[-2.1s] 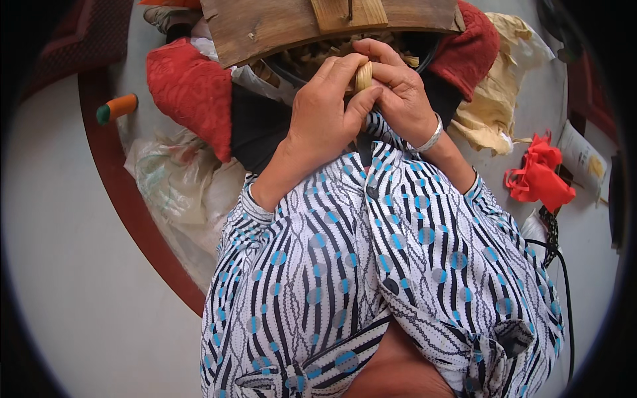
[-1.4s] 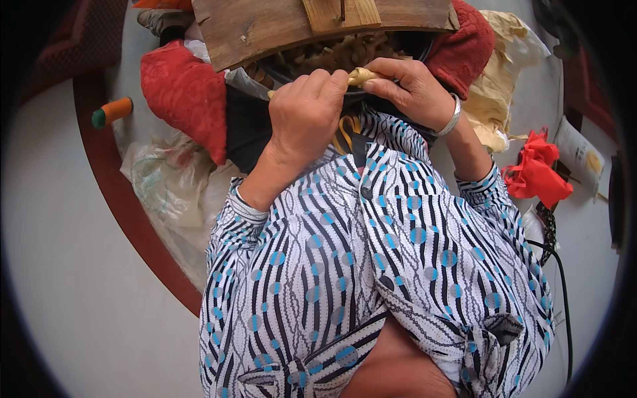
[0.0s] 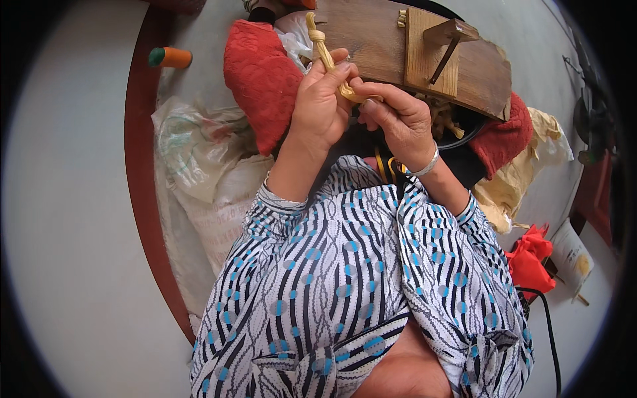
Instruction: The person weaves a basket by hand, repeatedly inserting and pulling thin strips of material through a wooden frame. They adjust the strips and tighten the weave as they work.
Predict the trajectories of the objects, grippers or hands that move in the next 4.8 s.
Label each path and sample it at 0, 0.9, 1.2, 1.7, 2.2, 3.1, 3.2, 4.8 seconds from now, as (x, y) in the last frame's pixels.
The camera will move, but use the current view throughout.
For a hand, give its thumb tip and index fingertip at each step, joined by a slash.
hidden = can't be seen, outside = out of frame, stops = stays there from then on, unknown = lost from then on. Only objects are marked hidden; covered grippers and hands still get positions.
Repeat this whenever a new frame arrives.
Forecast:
short knotted pale yellow strip: (332, 70) (345, 103) (356, 103) (367, 91) (429, 132) hidden hidden (417, 134)
left hand: (339, 57)/(347, 52) (349, 107)/(343, 102) (353, 103)/(348, 96) (359, 93)/(359, 78) (418, 112)/(427, 104) (507, 288)/(543, 272) (508, 266)/(545, 248) (403, 141)/(403, 123)
right hand: (361, 114)/(356, 91) (360, 86)/(356, 84) (360, 97)/(351, 91) (379, 94)/(367, 84) (452, 143)/(415, 126) (520, 295)/(515, 273) (529, 279)/(528, 253) (435, 144)/(434, 128)

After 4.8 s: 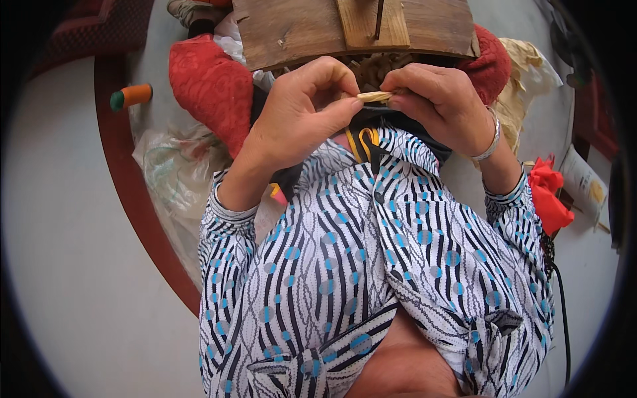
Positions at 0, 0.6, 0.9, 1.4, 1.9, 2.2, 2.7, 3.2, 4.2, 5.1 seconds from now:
short knotted pale yellow strip: (372, 97) (377, 63) (379, 74) (363, 62) (368, 107) (374, 110) (380, 92) (384, 23) hidden hidden
left hand: (358, 108)/(353, 90) (359, 84)/(357, 73) (370, 84)/(373, 72) (360, 82)/(360, 111) (360, 112)/(363, 114) (364, 119)/(355, 116) (359, 98)/(359, 100) (361, 24)/(363, 21) (349, 119)/(347, 95) (292, 51)/(284, 47)
right hand: (397, 101)/(389, 85) (419, 70)/(423, 40) (389, 84)/(386, 60) (373, 97)/(370, 73) (384, 110)/(378, 91) (392, 118)/(400, 110) (409, 101)/(399, 82) (415, 31)/(409, 17) (401, 100)/(403, 93) (366, 93)/(356, 75)

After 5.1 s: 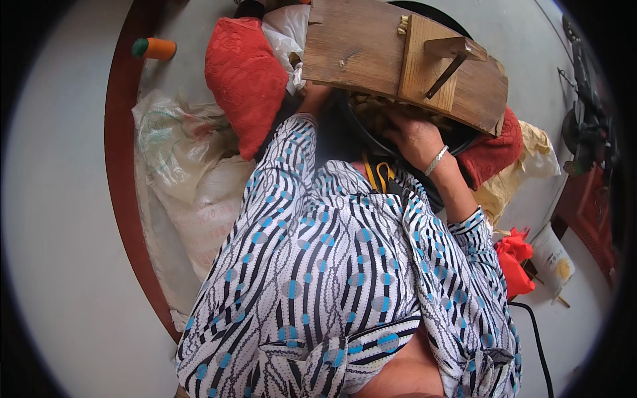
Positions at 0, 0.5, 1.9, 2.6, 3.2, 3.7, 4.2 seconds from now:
long flat pale yellow strip: hidden (324, 108) (473, 169) (385, 142) (448, 140) (386, 137) (400, 168)
left hand: (330, 64)/(324, 57) (339, 141)/(329, 141) (396, 149)/(399, 134) (247, 92)/(247, 90) (445, 143)/(444, 141) (441, 165)/(436, 180) (423, 134)/(412, 129)
right hand: (390, 131)/(387, 112) (385, 163)/(382, 123) (488, 201)/(492, 191) (469, 186)/(473, 184) (451, 149)/(455, 139) (432, 173)/(441, 158) (405, 173)/(404, 179)

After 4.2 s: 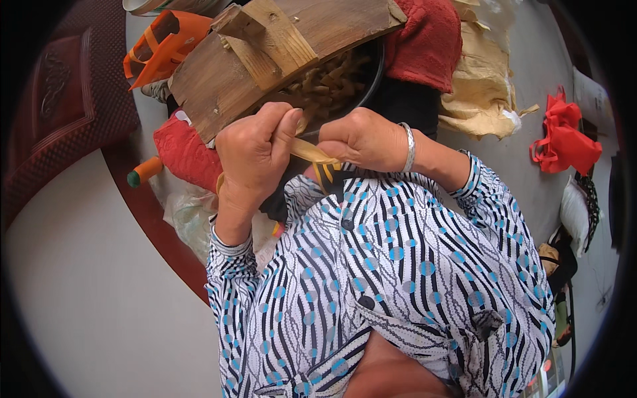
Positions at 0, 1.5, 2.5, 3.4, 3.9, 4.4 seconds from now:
long flat pale yellow strip: (309, 151) (312, 74) (306, 91) (284, 139) (304, 144) (307, 67)
left hand: (295, 111)/(291, 113) (311, 85)/(302, 70) (297, 99)/(305, 101) (275, 71)/(285, 74) (283, 80)/(303, 96) (315, 91)/(318, 86)
right hand: (319, 151)/(333, 152) (316, 77)/(303, 77) (318, 86)/(310, 78) (284, 72)/(275, 62) (290, 163)/(276, 172) (303, 70)/(295, 62)

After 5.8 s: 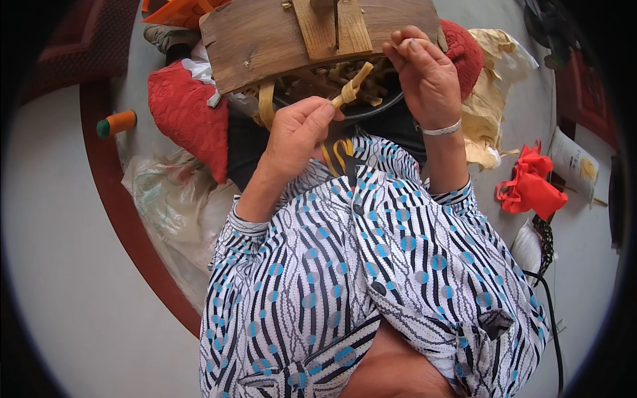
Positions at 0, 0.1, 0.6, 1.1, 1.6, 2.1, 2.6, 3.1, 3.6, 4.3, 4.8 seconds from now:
long flat pale yellow strip: (346, 94) (333, 90) (352, 102) (345, 34) (297, 21) (328, 88) (369, 58) (365, 94) (276, 105) (343, 93) (354, 87)
left hand: (327, 105)/(339, 115) (324, 108)/(324, 102) (332, 108)/(332, 110) (321, 38)/(328, 33) (295, 18)/(291, 20) (328, 62)/(319, 74) (376, 74)/(376, 53) (345, 99)/(352, 78) (360, 84)/(349, 72) (330, 103)/(327, 96) (345, 87)/(348, 86)
right hand: (413, 45)/(400, 39) (431, 42)/(412, 33) (377, 109)/(384, 103) (374, 32)/(369, 27) (364, 26)/(362, 19) (341, 68)/(362, 71) (358, 53)/(348, 35) (356, 87)/(339, 93) (352, 94)/(346, 87) (360, 100)/(375, 97) (367, 80)/(364, 77)

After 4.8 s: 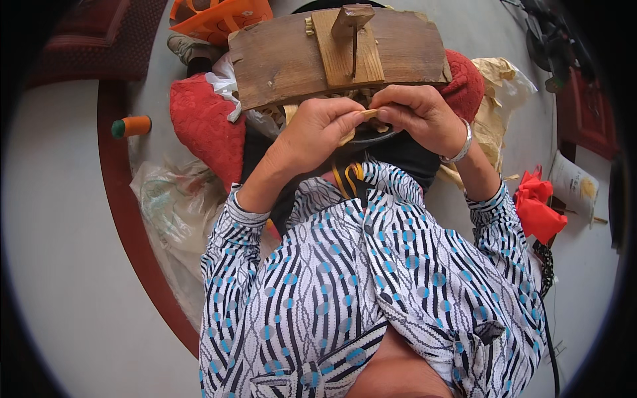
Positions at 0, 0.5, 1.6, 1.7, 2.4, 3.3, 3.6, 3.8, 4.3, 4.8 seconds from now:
long flat pale yellow strip: (366, 114) (350, 51) (343, 138) (348, 144) (399, 85) (368, 118) (361, 104) (361, 112) (356, 117) (365, 139)
left hand: (358, 114)/(361, 113) (337, 46)/(338, 48) (367, 76)/(376, 85) (377, 83)/(389, 93) (354, 95)/(373, 99) (367, 127)/(371, 99) (360, 101)/(358, 95) (348, 129)/(351, 124) (346, 121)/(348, 110) (351, 146)/(350, 145)
right hand: (378, 108)/(375, 105) (377, 46)/(375, 43) (366, 68)/(376, 63) (366, 68)/(377, 66) (397, 85)/(367, 69) (365, 117)/(353, 124) (371, 105)/(366, 100) (392, 80)/(382, 68) (365, 124)/(358, 96) (382, 136)/(376, 124)

